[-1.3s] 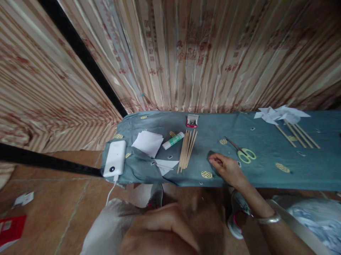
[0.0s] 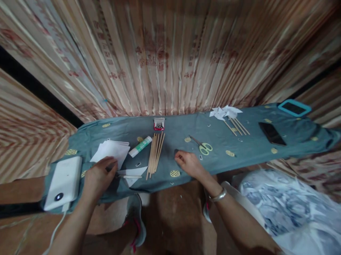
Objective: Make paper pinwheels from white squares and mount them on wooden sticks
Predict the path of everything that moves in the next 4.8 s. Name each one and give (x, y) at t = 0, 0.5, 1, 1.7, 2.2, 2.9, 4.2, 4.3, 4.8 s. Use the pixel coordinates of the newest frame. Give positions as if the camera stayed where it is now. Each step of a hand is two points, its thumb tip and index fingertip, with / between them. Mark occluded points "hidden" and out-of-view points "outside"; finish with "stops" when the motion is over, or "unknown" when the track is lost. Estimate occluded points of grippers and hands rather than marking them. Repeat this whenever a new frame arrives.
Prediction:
white paper square: (111, 152) (110, 152) (110, 152) (116, 150) (165, 156) (180, 162) (179, 159) stops
left hand: (115, 164)/(117, 162) (111, 164)/(110, 163) (112, 161)/(111, 161) (112, 155)/(114, 154) (156, 161)/(159, 161) (178, 173)/(181, 173) (184, 170)/(185, 170) (185, 169)/(187, 170) (177, 168)/(179, 168)
right hand: (177, 159)/(174, 160) (177, 159)/(175, 159) (177, 159)/(174, 160) (177, 161)/(175, 161) (178, 161)/(175, 161) (188, 163)/(181, 162) (186, 173)/(183, 170) (187, 171)/(184, 171) (187, 164)/(185, 165)

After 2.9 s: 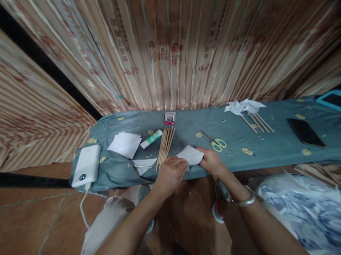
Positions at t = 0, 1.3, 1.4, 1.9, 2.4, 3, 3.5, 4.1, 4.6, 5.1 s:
left hand: (188, 166)/(190, 166) (194, 163)/(195, 164) (195, 163)/(197, 164) (186, 161)/(189, 161) (186, 158)/(188, 156) (185, 158)/(186, 153) (193, 173)/(194, 159) (193, 174)/(193, 159) (190, 176)/(193, 162) (183, 178)/(186, 165)
right hand: (198, 158)/(191, 156) (196, 167)/(192, 163) (196, 165)/(194, 165) (198, 158)/(195, 159) (197, 152)/(196, 154) (194, 149)/(193, 151) (193, 149)/(193, 150) (192, 149)/(193, 148) (202, 153)/(205, 145) (209, 153)/(206, 147)

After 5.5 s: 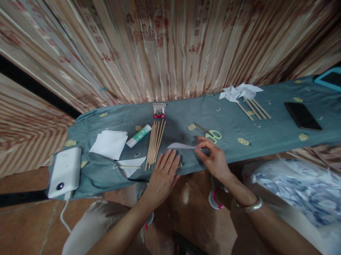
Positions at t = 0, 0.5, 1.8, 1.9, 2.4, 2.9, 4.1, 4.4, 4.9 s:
white paper square: (180, 147) (184, 148) (184, 157) (182, 155) (183, 153) (182, 153) (185, 152) (184, 154) (182, 156)
left hand: (177, 172)/(179, 157) (178, 155)/(180, 138) (181, 169)/(185, 166) (179, 168)/(182, 165) (178, 167)/(183, 157) (183, 174)/(185, 159) (184, 174)/(184, 158) (179, 175)/(180, 159) (166, 181)/(168, 166)
right hand: (197, 148)/(197, 149) (193, 157)/(194, 157) (194, 165)/(187, 163) (193, 162)/(188, 163) (189, 153)/(189, 157) (189, 152)/(190, 155) (187, 153)/(190, 154) (191, 155)/(192, 153) (200, 154)/(197, 154)

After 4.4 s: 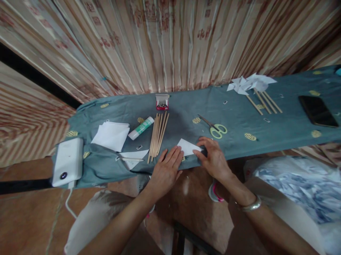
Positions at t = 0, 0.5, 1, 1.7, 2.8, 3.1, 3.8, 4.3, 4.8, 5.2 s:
white paper square: (188, 147) (185, 150) (185, 149) (187, 146) (182, 135) (175, 126) (180, 128) stops
green-handled scissors: (214, 128) (214, 128) (214, 128) (214, 128) (210, 131) (213, 146) (204, 156) stops
left hand: (181, 168)/(183, 153) (169, 174)/(171, 159) (172, 165)/(172, 157) (182, 149)/(180, 157) (173, 137)/(174, 137) (167, 130)/(166, 136) (172, 132)/(169, 140) (173, 133)/(168, 143) stops
right hand: (195, 149)/(196, 147) (204, 148)/(200, 148) (195, 153)/(195, 150) (202, 148)/(200, 148) (212, 135)/(212, 133) (216, 151)/(203, 146) (205, 164)/(194, 155) stops

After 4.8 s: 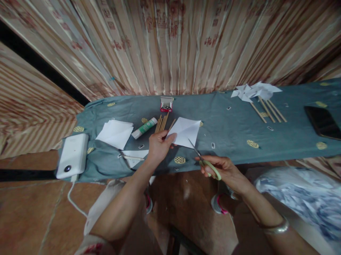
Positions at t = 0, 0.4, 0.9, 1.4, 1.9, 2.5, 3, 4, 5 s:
white paper square: (185, 132) (185, 132) (187, 134) (188, 135) (188, 136) (189, 138) (199, 154) (181, 130) (176, 126)
green-handled scissors: (204, 161) (205, 160) (204, 160) (204, 160) (204, 160) (235, 145) (216, 149) (204, 143) (195, 161)
left hand: (176, 135)/(171, 143) (176, 136)/(172, 144) (178, 137)/(175, 144) (179, 138)/(178, 144) (179, 138)/(178, 145) (180, 140)/(177, 146) (194, 150)/(189, 153) (186, 134)/(180, 131) (180, 130)/(175, 125)
right hand: (202, 169)/(196, 159) (203, 168)/(197, 159) (202, 168)/(197, 160) (202, 167)/(197, 160) (202, 168)/(196, 160) (228, 155)/(225, 142) (210, 153)/(209, 141) (197, 149)/(195, 143) (191, 168)/(184, 162)

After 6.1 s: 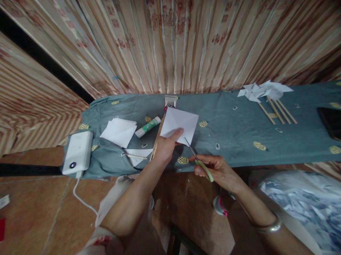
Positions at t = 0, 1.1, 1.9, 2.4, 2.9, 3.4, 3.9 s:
white paper square: (180, 126) (186, 128) (188, 129) (187, 129) (176, 122) (199, 140) (204, 130)
green-handled scissors: (198, 161) (202, 159) (201, 158) (201, 157) (209, 164) (231, 135) (230, 133)
left hand: (184, 130)/(179, 123) (188, 137)/(185, 133) (189, 137)/(187, 135) (189, 137)/(186, 133) (177, 131)/(175, 130) (194, 146)/(195, 144) (193, 132)/(196, 137)
right hand: (193, 172)/(188, 164) (194, 169)/(191, 161) (194, 167)/(190, 161) (194, 167)/(191, 162) (205, 174)/(200, 168) (216, 142)/(218, 134) (216, 136)/(218, 132)

